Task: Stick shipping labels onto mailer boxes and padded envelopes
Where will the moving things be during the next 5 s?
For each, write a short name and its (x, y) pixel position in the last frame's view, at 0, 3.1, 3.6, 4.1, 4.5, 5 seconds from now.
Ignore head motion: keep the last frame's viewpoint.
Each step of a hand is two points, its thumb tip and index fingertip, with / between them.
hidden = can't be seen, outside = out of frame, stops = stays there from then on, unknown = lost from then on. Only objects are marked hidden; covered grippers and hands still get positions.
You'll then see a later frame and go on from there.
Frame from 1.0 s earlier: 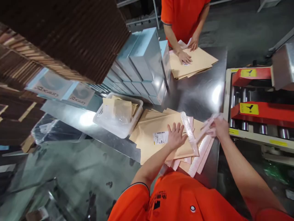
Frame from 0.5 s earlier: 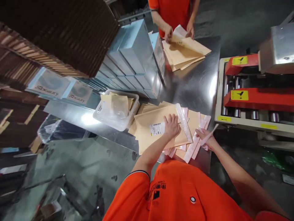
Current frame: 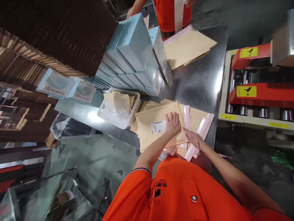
clear plastic product pouch: hidden (110, 100) (165, 135) (162, 128) (150, 138) (165, 122)
bunch of pink backing strips: (207, 150) hidden (192, 141) (180, 134) (201, 152) (196, 122)
left hand: (179, 122)/(178, 114) (120, 106)/(122, 105) (149, 129)/(148, 124) (140, 108)/(142, 113) (92, 124)/(97, 135) (138, 112)/(143, 111)

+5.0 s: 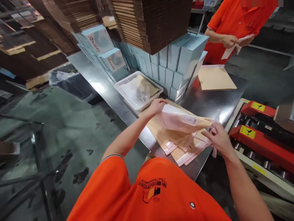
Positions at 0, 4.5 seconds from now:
clear plastic product pouch: (185, 121) (207, 153)
left hand: (165, 103)/(168, 104) (185, 151)/(184, 148)
right hand: (202, 129)/(204, 122) (214, 146)/(213, 146)

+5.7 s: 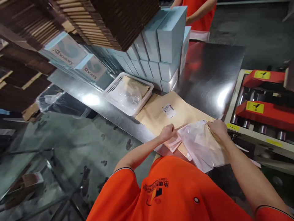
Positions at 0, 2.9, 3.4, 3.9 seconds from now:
tan padded envelope with label: (171, 114) (171, 127) stops
bunch of pink backing strips: (243, 153) (228, 136) (217, 169) (211, 153)
left hand: (173, 129)/(173, 130) (190, 131)/(190, 122) (189, 131)/(189, 122) (187, 131)/(187, 122)
right hand: (208, 123)/(210, 126) (232, 128)/(228, 128) (209, 144)/(209, 143) (192, 141)/(190, 135)

